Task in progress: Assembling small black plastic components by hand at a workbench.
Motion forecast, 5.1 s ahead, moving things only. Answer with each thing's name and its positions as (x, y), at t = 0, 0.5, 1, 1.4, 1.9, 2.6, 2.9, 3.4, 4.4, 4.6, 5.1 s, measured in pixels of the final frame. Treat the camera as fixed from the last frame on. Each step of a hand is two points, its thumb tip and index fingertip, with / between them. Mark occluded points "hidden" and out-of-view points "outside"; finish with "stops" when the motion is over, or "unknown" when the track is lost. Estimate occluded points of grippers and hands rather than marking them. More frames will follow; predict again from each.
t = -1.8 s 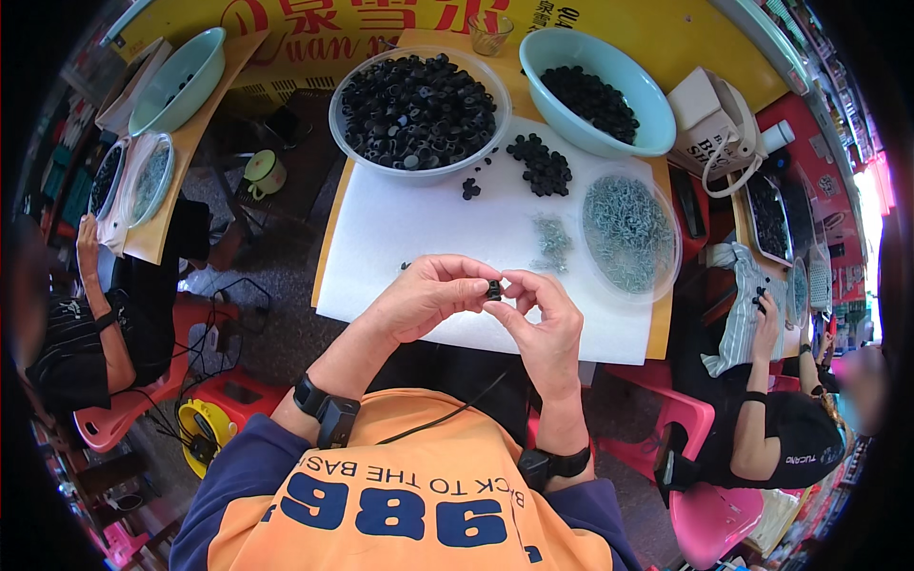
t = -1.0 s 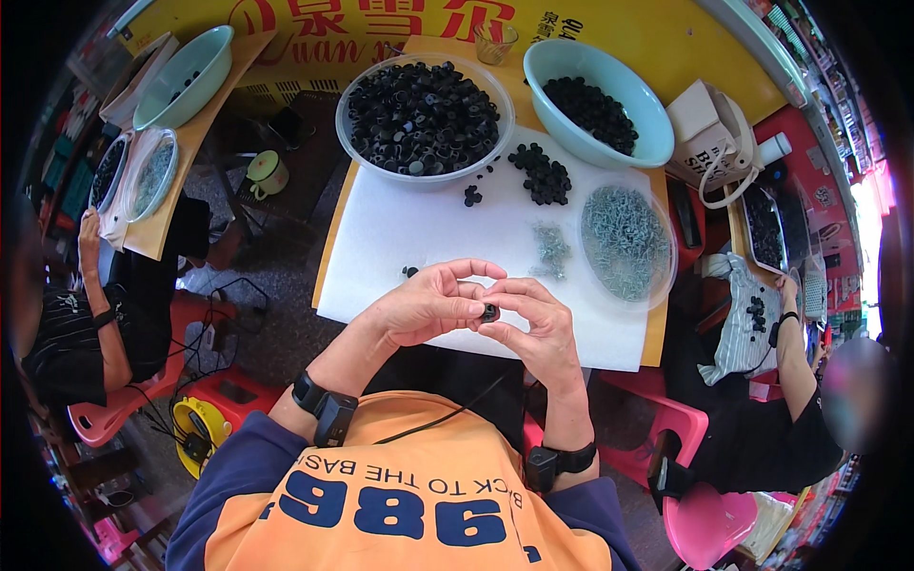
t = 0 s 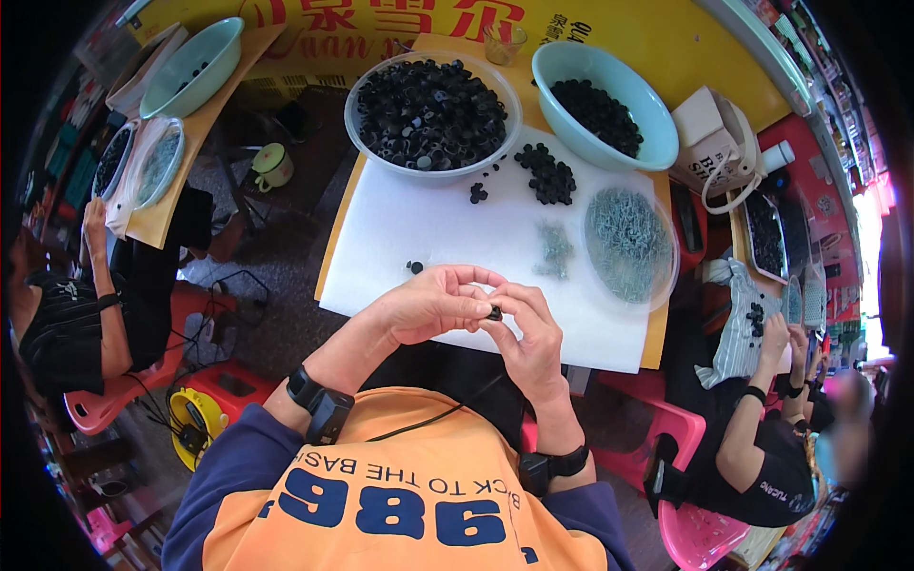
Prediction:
black plastic cap assembly: (494, 313) (620, 130) hidden hidden hidden hidden hidden hidden hidden hidden hidden
small black plastic insert: hidden hidden hidden hidden hidden (540, 289) (515, 287) (505, 286) (494, 287) (485, 281) (504, 285)
left hand: (485, 302)/(501, 281) (396, 228)/(400, 213) (420, 252)/(421, 245) (474, 253)/(476, 247) (533, 220)/(540, 217) (507, 267)/(515, 258) (503, 281)/(508, 276) (493, 278)/(497, 276) (484, 281)/(487, 283) (469, 275)/(473, 279) (419, 241)/(428, 230)
right hand: (480, 318)/(489, 300) (620, 135)/(622, 131) (489, 204)/(492, 185) (545, 232)/(551, 215) (617, 327)/(621, 313) (538, 300)/(543, 276) (517, 297)/(518, 276) (504, 296)/(505, 275) (495, 296)/(500, 280) (486, 296)/(493, 275) (498, 293)/(503, 276)

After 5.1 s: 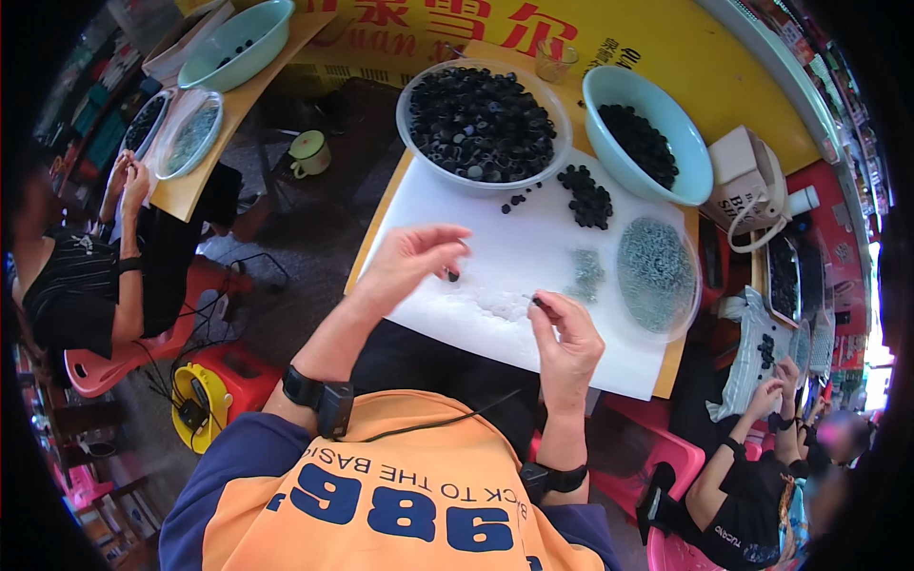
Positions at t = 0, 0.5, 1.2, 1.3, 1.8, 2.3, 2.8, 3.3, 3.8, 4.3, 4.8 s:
black plastic cap: (453, 276) (458, 274) (520, 297) (520, 297) (515, 298) (518, 304) (511, 329) (508, 333) (513, 329) (527, 319) (525, 310)
left hand: (458, 248)/(466, 239) (456, 283)/(464, 266) (508, 287)/(523, 280) (504, 288)/(518, 283) (500, 289)/(513, 283) (503, 295)/(516, 288) (507, 317)/(525, 287) (505, 322)/(523, 292) (506, 319)/(524, 294) (518, 307)/(526, 287) (512, 303)/(525, 287)
right hand: (530, 309)/(537, 293) (540, 314)/(547, 297) (539, 314)/(553, 301) (538, 315)/(552, 302) (525, 318)/(538, 301) (519, 319)/(533, 303) (501, 345)/(509, 312) (499, 345)/(507, 318) (498, 335)/(513, 314) (515, 327)/(526, 304) (519, 320)/(532, 295)

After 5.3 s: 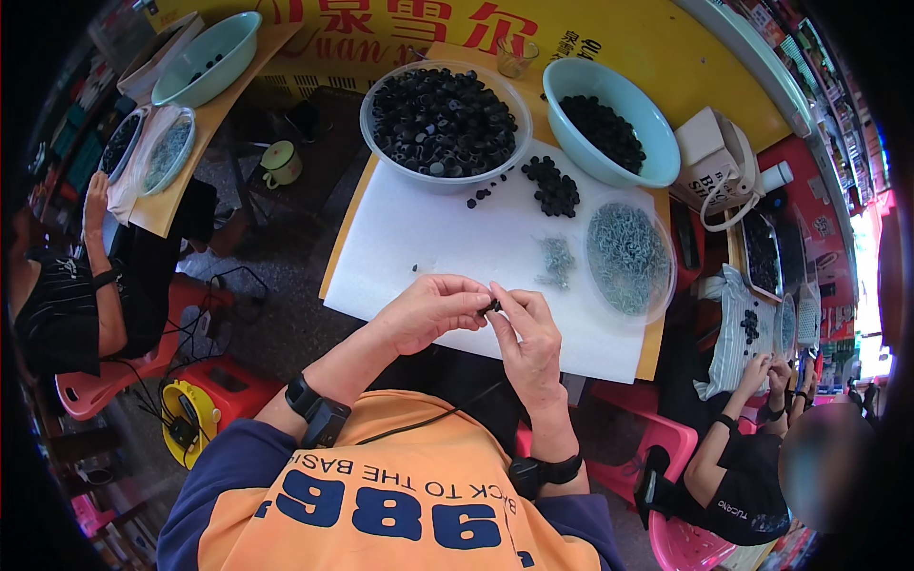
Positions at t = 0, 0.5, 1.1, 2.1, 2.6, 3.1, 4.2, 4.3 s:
black plastic cap: (491, 304) (494, 301) (482, 285) (485, 294) (489, 302) (482, 328) stops
small black plastic insert: hidden hidden (516, 297) (495, 300) hidden hidden hidden hidden
left hand: (480, 296)/(489, 293) (484, 302)/(490, 292) (471, 280)/(485, 271) (471, 286)/(484, 280) (473, 297)/(488, 288) (476, 318)/(494, 287) (476, 319)/(484, 285) (477, 319)/(485, 285)
right hand: (490, 313)/(495, 282) (496, 309)/(497, 293) (512, 306)/(525, 288) (494, 307)/(503, 289) (490, 313)/(503, 291) (477, 342)/(482, 313) (474, 332)/(479, 312) (475, 332)/(480, 311)

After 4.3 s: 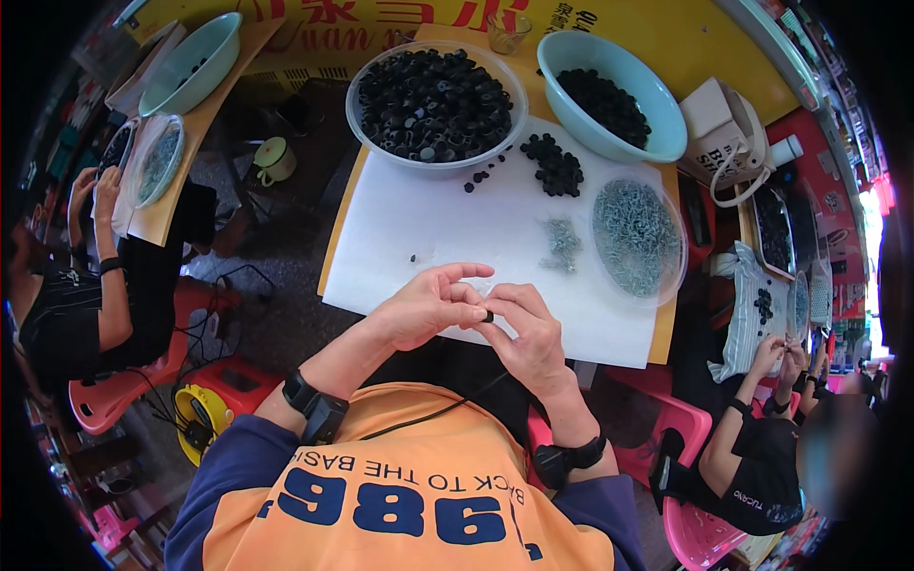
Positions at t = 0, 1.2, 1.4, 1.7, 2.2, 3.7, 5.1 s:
black plastic cap: (488, 315) (517, 249) (636, 128) hidden hidden hidden hidden
handful of black plastic caps: hidden hidden hidden hidden hidden (439, 100) (471, 215)
left hand: (480, 308)/(488, 271) (470, 260)/(484, 244) (432, 229)/(440, 207) (433, 167)/(424, 115) (468, 110)/(438, 66) (435, 70)/(444, 68) (446, 194)/(445, 181)
right hand: (478, 321)/(482, 300) (519, 258)/(525, 232) (622, 139)/(628, 120) (539, 88)/(549, 69) (472, 73)/(476, 80) (454, 66)/(449, 68) (519, 182)/(495, 174)

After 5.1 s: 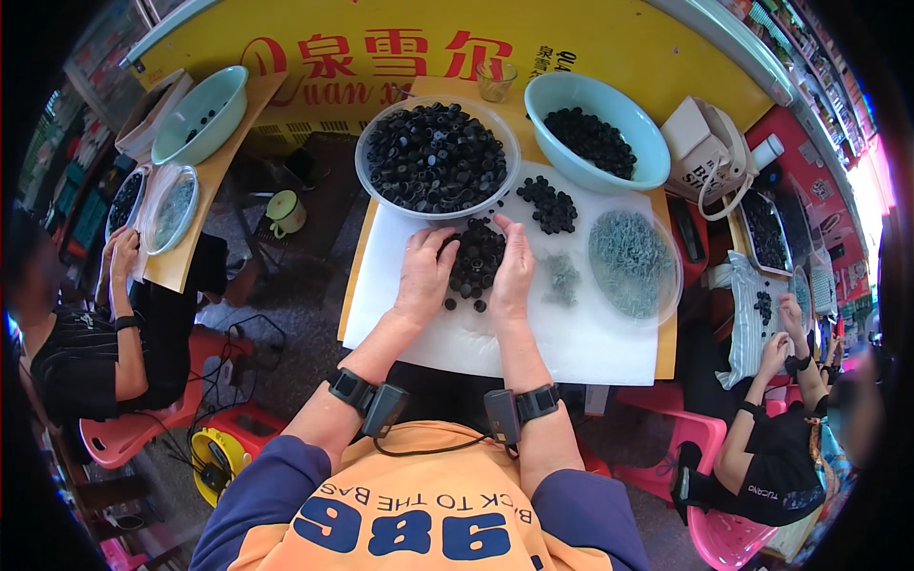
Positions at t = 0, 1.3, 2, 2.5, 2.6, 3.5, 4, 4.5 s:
small bunch of metal springs: hidden hidden hidden (569, 290) (568, 292) (560, 309) stops
left hand: (452, 241)/(450, 228) (362, 230)/(389, 221) (395, 232)/(407, 227) (551, 292)/(565, 272) (556, 302)/(570, 270) (521, 294)/(524, 288) (517, 317)/(527, 308) (531, 321)/(532, 319)
right hand: (517, 225)/(495, 218) (458, 296)/(453, 284) (475, 275)/(476, 259) (617, 300)/(619, 290) (613, 299)/(615, 287) (604, 294)/(605, 282) stops

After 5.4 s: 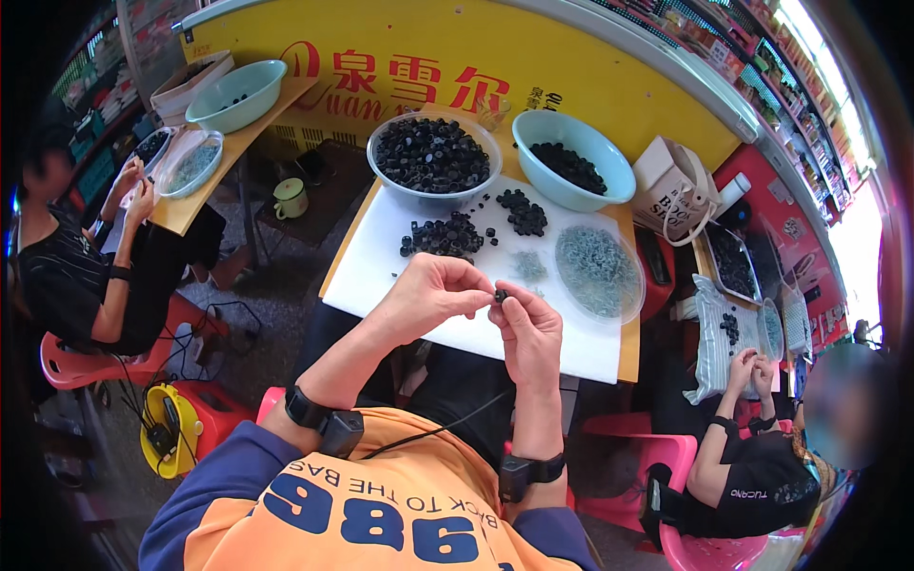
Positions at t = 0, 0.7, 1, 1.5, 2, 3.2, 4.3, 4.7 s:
small black plastic insert: (500, 295) (493, 292) (495, 296) (502, 286) (518, 284) (482, 306) (470, 314) hidden
black plastic cap: hidden hidden hidden hidden hidden (460, 295) (465, 306) (466, 324)
left hand: (488, 295)/(489, 292) (484, 289)/(481, 284) (482, 292)/(480, 298) (466, 274)/(466, 274) (458, 290)/(455, 286) (446, 294)/(459, 283) (447, 300)/(459, 292) (455, 312)/(466, 286)
right hand: (507, 300)/(499, 282) (489, 305)/(492, 283) (492, 303)/(496, 283) (501, 293)/(503, 278) (513, 291)/(519, 274) (477, 314)/(488, 298) (464, 321)/(478, 300) (456, 339)/(462, 309)

